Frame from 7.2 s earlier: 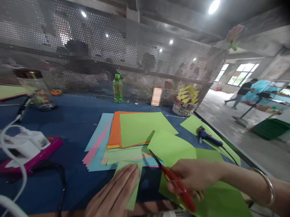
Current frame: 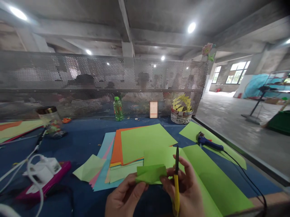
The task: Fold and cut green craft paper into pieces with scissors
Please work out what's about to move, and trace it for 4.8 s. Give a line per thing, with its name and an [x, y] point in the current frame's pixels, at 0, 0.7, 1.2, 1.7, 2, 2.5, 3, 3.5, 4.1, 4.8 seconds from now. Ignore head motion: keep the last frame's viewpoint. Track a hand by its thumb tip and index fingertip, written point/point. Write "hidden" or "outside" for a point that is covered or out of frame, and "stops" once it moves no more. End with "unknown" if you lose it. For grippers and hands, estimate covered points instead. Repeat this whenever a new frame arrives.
scissors with red and yellow handles: [176, 180] [170, 175] [171, 179] [170, 181] [169, 184] [165, 195] [164, 197] stops
large creased green paper sheet: [195, 169] [192, 168] [192, 168] [192, 169] [189, 170] stops
small bright green paper piece: [151, 174] [149, 175] [150, 176] [149, 177] [147, 180] [149, 190] [149, 192] [149, 192] [150, 195] [150, 197]
left hand: [143, 182]/[142, 180] [146, 176]/[138, 184] [145, 176]/[133, 169] [145, 176]/[138, 174] [144, 176]/[139, 174] [147, 181]/[147, 180] [148, 182]/[147, 179] [148, 182]/[147, 180] [149, 183]/[148, 182] [150, 185]/[148, 186]
right hand: [163, 176]/[174, 157] [161, 174]/[172, 158] [159, 176]/[168, 159] [157, 180]/[167, 164] [160, 186]/[161, 173] [158, 214]/[163, 190] [158, 213]/[162, 191] [157, 213]/[163, 193] [160, 212]/[164, 196] [164, 207]/[163, 196]

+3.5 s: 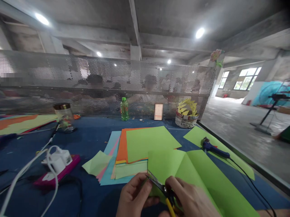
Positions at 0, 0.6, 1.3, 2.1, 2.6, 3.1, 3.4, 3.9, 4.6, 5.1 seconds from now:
scissors with red and yellow handles: [168, 198] [168, 199] [169, 199] [172, 202] [226, 181] [232, 168] [244, 181] stops
small bright green paper piece: [155, 190] [156, 193] [156, 194] [155, 196] [144, 174] [149, 174] [162, 176] [173, 171] [145, 169] [155, 165]
left hand: [155, 180]/[152, 178] [155, 181]/[154, 180] [157, 182]/[154, 184] [150, 182]/[148, 182] [132, 171]/[132, 166] [140, 171]/[139, 165] [153, 174]/[150, 168] [143, 171]/[138, 161] [140, 175]/[150, 168] [144, 171]/[155, 166]
right hand: [161, 212]/[167, 194] [163, 212]/[168, 197] [167, 208]/[167, 197] [171, 210]/[172, 203] [221, 182]/[221, 174] [231, 171]/[231, 167] [179, 191]/[181, 183] [189, 181]/[186, 181] [186, 206]/[178, 183] [190, 210]/[179, 193]

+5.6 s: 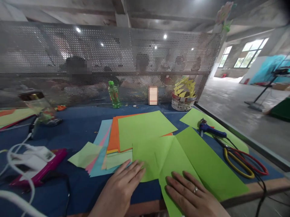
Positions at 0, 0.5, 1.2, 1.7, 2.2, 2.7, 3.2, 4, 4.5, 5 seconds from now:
left hand: [127, 180]/[148, 170] [128, 181]/[148, 169] [128, 181]/[148, 169] [126, 180]/[146, 168] [127, 180]/[147, 168] [127, 181]/[146, 169] [128, 180]/[147, 169] [127, 181]/[145, 168] [126, 180]/[146, 168] [144, 216]/[146, 170]
right hand: [179, 200]/[167, 189] [180, 197]/[167, 189] [165, 187]/[154, 174] [165, 188]/[154, 176] [163, 187]/[154, 173] [163, 188]/[154, 174] [164, 188]/[155, 173] [163, 189]/[154, 173] [163, 191]/[153, 174] [173, 215]/[155, 173]

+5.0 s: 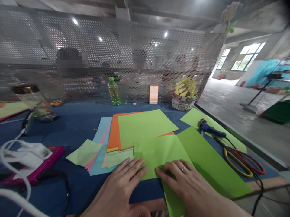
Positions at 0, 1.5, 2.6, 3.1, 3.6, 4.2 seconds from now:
large creased green paper sheet: [184, 157] [187, 163] [184, 152] [186, 153] [178, 163] [174, 163]
small bright green paper piece: [146, 162] [148, 169] [148, 172] [129, 159] [126, 169] [126, 169]
left hand: [146, 215]/[148, 168] outside/[150, 174] [140, 207]/[143, 169] [131, 189]/[126, 161] [138, 181]/[145, 165] [123, 158]/[129, 140]
right hand: [175, 214]/[157, 172] [175, 200]/[158, 186] [199, 186]/[178, 176] [209, 187]/[184, 171] [208, 206]/[189, 181] [194, 201]/[179, 188]

